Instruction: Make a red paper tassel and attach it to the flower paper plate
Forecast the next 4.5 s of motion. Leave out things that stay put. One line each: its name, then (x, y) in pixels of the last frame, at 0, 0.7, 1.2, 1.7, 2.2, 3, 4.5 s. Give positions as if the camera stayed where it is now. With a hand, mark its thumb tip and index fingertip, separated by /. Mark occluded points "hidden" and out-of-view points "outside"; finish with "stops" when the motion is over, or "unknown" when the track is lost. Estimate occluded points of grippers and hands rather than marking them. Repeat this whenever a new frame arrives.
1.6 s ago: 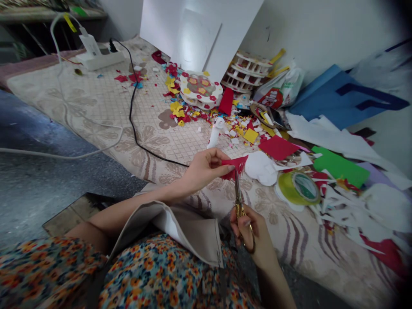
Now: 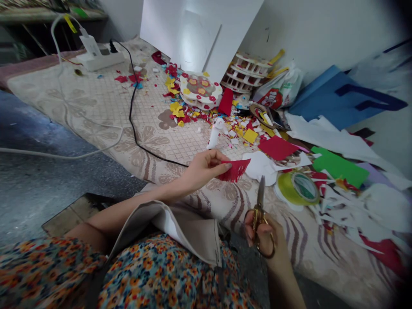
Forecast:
red fringed paper strip: (234, 170) (236, 173) (236, 177) (239, 177) (238, 178) (231, 169) (230, 167)
gold-handled scissors: (259, 215) (268, 194) (272, 174) (275, 174) (273, 173) (241, 218) (234, 210)
left hand: (232, 166)/(228, 166) (234, 169)/(229, 169) (235, 172)/(230, 172) (233, 176)/(231, 174) (233, 178)/(230, 173) (229, 170)/(225, 162) (231, 167)/(225, 159)
right hand: (262, 225)/(246, 226) (257, 192)/(254, 200) (253, 176)/(258, 177) (254, 175)/(261, 177) (253, 176)/(258, 177) (251, 241)/(233, 232) (237, 221)/(228, 224)

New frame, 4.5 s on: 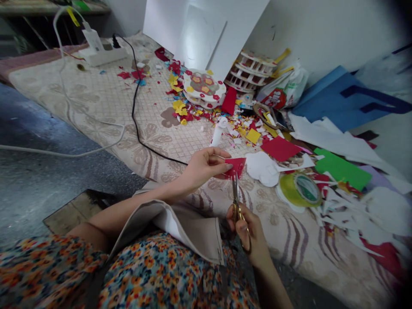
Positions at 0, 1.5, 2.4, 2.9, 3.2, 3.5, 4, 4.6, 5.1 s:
right hand: (240, 221)/(230, 224) (247, 222)/(229, 220) (248, 227)/(231, 225) (242, 218)/(231, 221) (242, 219)/(229, 220) (241, 218)/(229, 220) (238, 216)/(228, 220) stops

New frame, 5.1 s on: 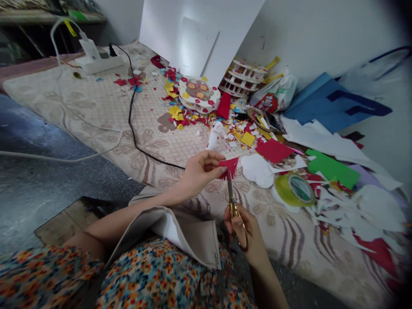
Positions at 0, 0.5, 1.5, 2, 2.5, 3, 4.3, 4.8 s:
gold-handled scissors: (232, 209) (233, 210) (234, 221) (239, 216) (235, 215) (233, 214) stops
right hand: (232, 217)/(227, 223) (238, 220)/(225, 225) (244, 239)/(228, 237) (252, 234)/(228, 229) (244, 231)/(226, 230) (242, 229)/(226, 232) (239, 226)/(226, 229) (238, 224)/(226, 228)

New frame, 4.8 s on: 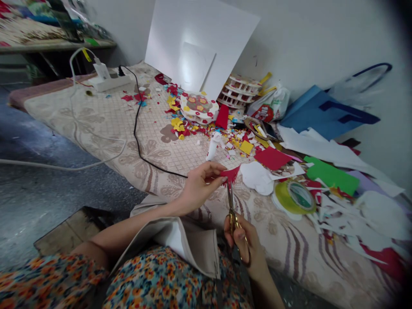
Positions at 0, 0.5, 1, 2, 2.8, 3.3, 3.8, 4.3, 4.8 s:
right hand: (238, 231)/(227, 236) (235, 228)/(228, 236) (234, 226)/(228, 236) (233, 224)/(228, 236) (232, 222)/(230, 236) (232, 222)/(230, 235) (230, 221)/(229, 234) (234, 226)/(227, 234) (235, 226)/(226, 233)

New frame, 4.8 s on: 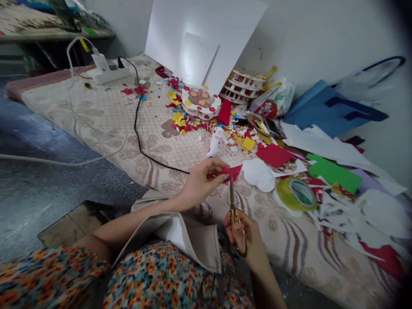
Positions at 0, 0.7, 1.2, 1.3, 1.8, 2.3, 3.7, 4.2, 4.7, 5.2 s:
red fringed paper strip: (232, 173) (232, 174) (231, 175) (230, 176) (233, 178) (237, 182) (237, 192) (232, 196) (228, 197) (228, 197)
gold-handled scissors: (234, 214) (235, 214) (236, 216) (239, 220) (278, 201) (271, 190) (280, 189) (267, 189) (252, 196) (255, 197)
left hand: (228, 176)/(228, 169) (229, 178)/(229, 170) (229, 176)/(228, 170) (229, 175)/(227, 169) (231, 175)/(227, 171) (231, 175)/(227, 173) (224, 181)/(221, 180) (234, 192)/(231, 185) (233, 195)/(231, 187) (233, 198)/(232, 187)
right hand: (236, 222)/(226, 229) (242, 224)/(226, 229) (242, 227)/(228, 232) (246, 234)/(231, 236) (264, 198)/(259, 203) (255, 188)/(255, 191) (258, 193)/(260, 192) (248, 193)/(249, 194) (232, 203)/(239, 199) (234, 203)/(241, 200)

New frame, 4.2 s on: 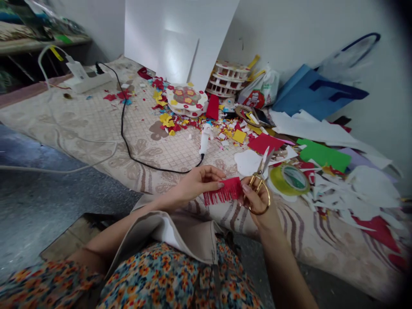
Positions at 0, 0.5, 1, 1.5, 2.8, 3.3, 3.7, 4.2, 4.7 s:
gold-handled scissors: (257, 179) (245, 188) (248, 188) (246, 188) (244, 188) (245, 188) (244, 189) (244, 189) (250, 215)
left hand: (226, 186)/(223, 179) (225, 190)/(223, 181) (225, 192)/(224, 182) (224, 194)/(224, 183) (222, 195)/(221, 183) (225, 193)/(224, 184) (224, 195)/(224, 184) (225, 193)/(224, 182) (222, 187)/(221, 176)
right hand: (240, 185)/(242, 186) (226, 197)/(233, 192) (228, 197)/(235, 193) (226, 196)/(233, 194) (224, 195)/(231, 193) (225, 197)/(232, 193) (225, 195)/(232, 192) (223, 196)/(231, 193) (262, 238)/(238, 224)

